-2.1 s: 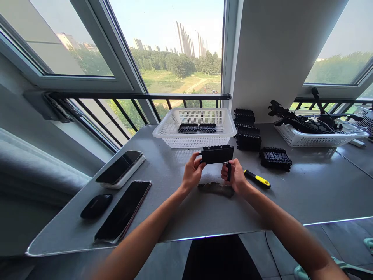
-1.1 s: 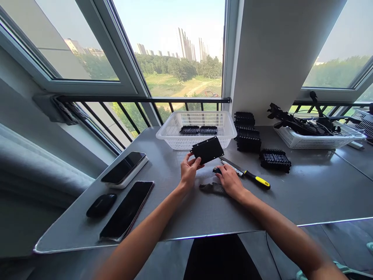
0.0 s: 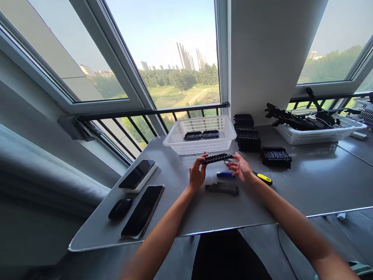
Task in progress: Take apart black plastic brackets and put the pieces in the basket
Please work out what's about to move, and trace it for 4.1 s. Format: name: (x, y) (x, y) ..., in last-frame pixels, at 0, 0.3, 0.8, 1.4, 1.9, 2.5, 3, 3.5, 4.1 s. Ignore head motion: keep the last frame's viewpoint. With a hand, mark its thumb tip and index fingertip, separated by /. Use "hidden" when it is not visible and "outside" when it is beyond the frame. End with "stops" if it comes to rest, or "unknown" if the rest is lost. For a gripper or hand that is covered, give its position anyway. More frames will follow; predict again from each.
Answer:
black plastic bracket plate: (217, 158) (217, 158) (217, 155) (217, 159) (207, 144) (205, 122) (209, 122) (211, 125) (209, 125)
flat file with yellow and black handle: (258, 175) (258, 175) (258, 175) (258, 175) (246, 172) (264, 147) (235, 108) (220, 120) (220, 122)
left hand: (207, 163)/(207, 162) (208, 164)/(211, 163) (204, 167)/(209, 160) (209, 163)/(205, 159) (199, 142)/(195, 140) (198, 120)/(194, 118) (203, 119)/(199, 118) stops
right hand: (235, 153)/(230, 158) (229, 159)/(233, 159) (228, 159)/(231, 158) (226, 163)/(231, 165) (251, 173)/(247, 170) (265, 153)/(262, 151) (238, 106)/(238, 119) (220, 120)/(231, 129) (220, 121)/(231, 130)

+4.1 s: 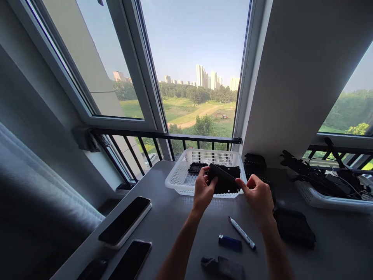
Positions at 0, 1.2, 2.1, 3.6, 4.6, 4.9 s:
black plastic bracket plate: (224, 180) (220, 179) (219, 179) (229, 187) (226, 187) (217, 173)
flat file with yellow and black handle: (239, 185) (246, 178) (245, 179) (254, 175) (250, 181) (247, 181)
left hand: (220, 177)/(213, 169) (214, 177)/(208, 169) (214, 176)/(207, 168) (224, 182)/(221, 173) (217, 173)/(217, 169) (206, 169)/(205, 166)
right hand: (238, 180)/(248, 190) (244, 177)/(255, 189) (245, 178)/(256, 189) (238, 178)/(248, 176) (241, 178)/(241, 181) (236, 183)/(236, 176)

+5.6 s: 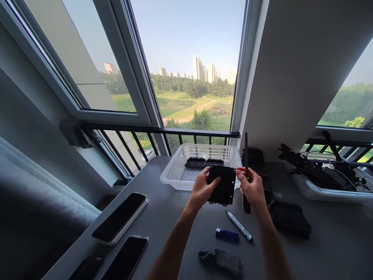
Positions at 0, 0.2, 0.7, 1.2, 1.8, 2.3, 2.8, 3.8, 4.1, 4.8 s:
black plastic bracket plate: (221, 185) (220, 181) (218, 180) (215, 180) (217, 180) (213, 180) (211, 178) (218, 180) (215, 176) (213, 176)
flat file with yellow and black handle: (247, 173) (241, 174) (225, 183) (230, 180) (221, 186) (226, 180) (235, 176) (246, 174) (247, 174) (242, 177)
left hand: (224, 178)/(219, 172) (221, 176)/(213, 169) (219, 176)/(214, 169) (216, 175)/(211, 169) (218, 176)/(210, 171) (215, 174)/(207, 169) (212, 172)/(203, 165) (218, 178)/(211, 169) (215, 175)/(207, 167) (214, 175)/(209, 167)
right hand: (238, 171)/(236, 171) (238, 171)/(234, 183) (222, 179)/(223, 199) (230, 177)/(228, 190) (217, 181)/(219, 200) (224, 178)/(226, 195) (232, 174)/(232, 188) (244, 169)/(242, 177) (247, 169)/(245, 179) (236, 174)/(246, 185)

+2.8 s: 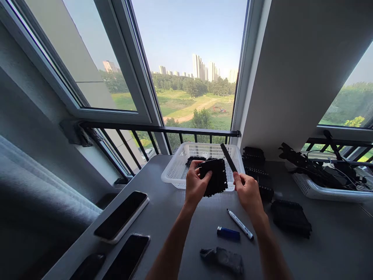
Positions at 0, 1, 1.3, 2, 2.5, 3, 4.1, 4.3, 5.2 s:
black plastic bracket plate: (213, 177) (220, 178) (217, 175) (215, 175) (216, 175) (216, 175) (217, 175) (224, 179) (223, 181)
flat file with yellow and black handle: (237, 175) (248, 173) (249, 173) (244, 176) (247, 175) (249, 175) (252, 173) (253, 172) (251, 176)
left hand: (214, 171)/(205, 164) (220, 177)/(213, 168) (217, 173)/(209, 165) (216, 173)/(211, 166) (216, 174)/(212, 167) (216, 173)/(212, 166) (217, 174)/(213, 167) (223, 178)/(220, 171) (220, 170)/(217, 167)
right hand: (234, 173)/(234, 187) (246, 168)/(244, 176) (249, 168)/(247, 178) (238, 173)/(248, 184) (242, 173)/(253, 183) (244, 172)/(254, 182) (249, 170)/(256, 179) (239, 172)/(248, 169) (239, 175)/(241, 179)

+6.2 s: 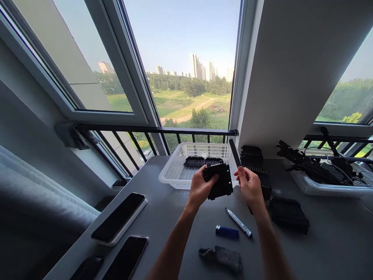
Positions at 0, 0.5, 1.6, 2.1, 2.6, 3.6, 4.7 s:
black plastic bracket plate: (219, 180) (218, 180) (213, 178) (212, 175) (219, 183) (218, 164) (215, 163)
flat file with yellow and black handle: (240, 170) (226, 182) (232, 178) (241, 173) (240, 183) (254, 172) (232, 183)
left hand: (221, 175)/(217, 170) (221, 175)/(217, 172) (215, 173)/(210, 169) (214, 171)/(208, 166) (215, 176)/(207, 169) (212, 169)/(208, 159) (211, 168)/(204, 163)
right hand: (237, 168)/(234, 178) (223, 178)/(226, 193) (228, 175)/(232, 191) (237, 171)/(235, 181) (230, 178)/(225, 171) (252, 165)/(246, 174) (226, 178)/(228, 192)

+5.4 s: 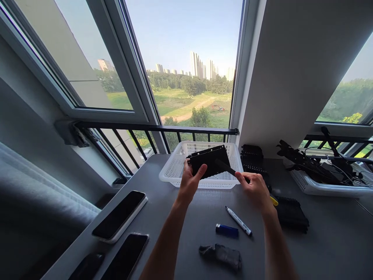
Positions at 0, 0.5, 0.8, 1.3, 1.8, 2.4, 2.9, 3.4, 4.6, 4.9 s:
black plastic bracket plate: (209, 162) (209, 164) (209, 164) (220, 171) (214, 161) (226, 176) (217, 180) (212, 177) (208, 175) (217, 180)
flat file with yellow and black handle: (241, 177) (243, 178) (243, 178) (247, 174) (246, 178) (241, 184) (235, 177) (234, 185) (239, 182) (238, 179)
left hand: (207, 165)/(201, 159) (206, 165)/(199, 159) (206, 165)/(199, 160) (214, 168)/(210, 162) (216, 168)/(206, 167) (226, 183)/(220, 171) (218, 180)/(206, 171) (210, 176)/(199, 166) (209, 175)/(196, 164) (216, 179)/(206, 170)
right hand: (235, 175)/(236, 187) (239, 174)/(241, 188) (237, 175)/(241, 189) (234, 173)/(241, 178) (233, 170)/(237, 173) (230, 178)/(224, 169) (231, 175)/(227, 180) (227, 181)/(236, 189) (232, 179)/(239, 187) (226, 183)/(234, 186)

